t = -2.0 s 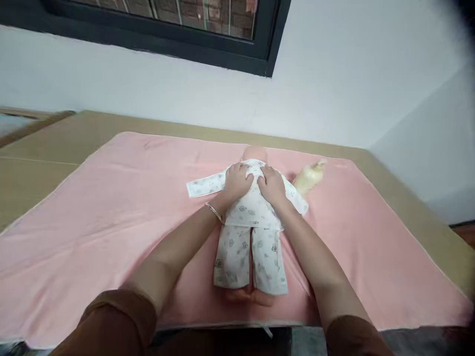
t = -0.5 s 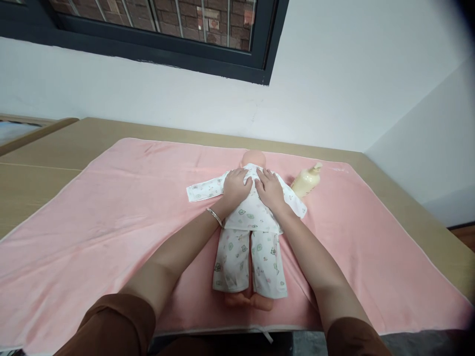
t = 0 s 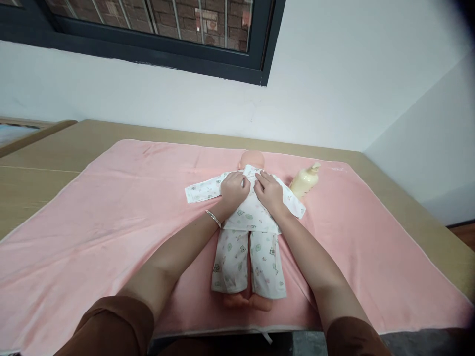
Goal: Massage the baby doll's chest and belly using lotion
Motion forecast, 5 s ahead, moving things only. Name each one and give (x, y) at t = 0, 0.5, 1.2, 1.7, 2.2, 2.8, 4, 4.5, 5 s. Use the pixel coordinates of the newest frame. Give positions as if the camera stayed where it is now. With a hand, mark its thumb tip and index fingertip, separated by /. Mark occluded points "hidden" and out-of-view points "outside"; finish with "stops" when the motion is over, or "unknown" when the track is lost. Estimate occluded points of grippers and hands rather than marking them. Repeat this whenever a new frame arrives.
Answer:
left hand: (244, 178)/(247, 178) (248, 178)/(250, 176) (244, 173)/(247, 166) (241, 174)/(241, 162) (244, 173)/(244, 165) (295, 197)/(294, 186) (266, 171)/(281, 174) (249, 167)/(268, 166) (256, 168)/(283, 172)
right hand: (257, 181)/(254, 174) (256, 181)/(254, 172) (259, 179)/(261, 164) (248, 185)/(248, 172) (254, 180)/(252, 171) (326, 173)/(325, 156) (310, 168)/(305, 174) (312, 169)/(303, 170) (264, 175)/(263, 150)

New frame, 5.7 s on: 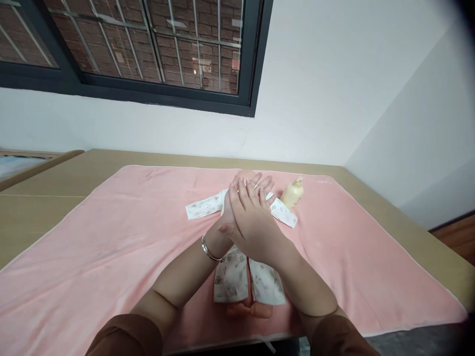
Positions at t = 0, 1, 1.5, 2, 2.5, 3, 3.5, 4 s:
right hand: (217, 224)/(233, 184) (241, 235)/(246, 174) outside/(214, 219) unknown

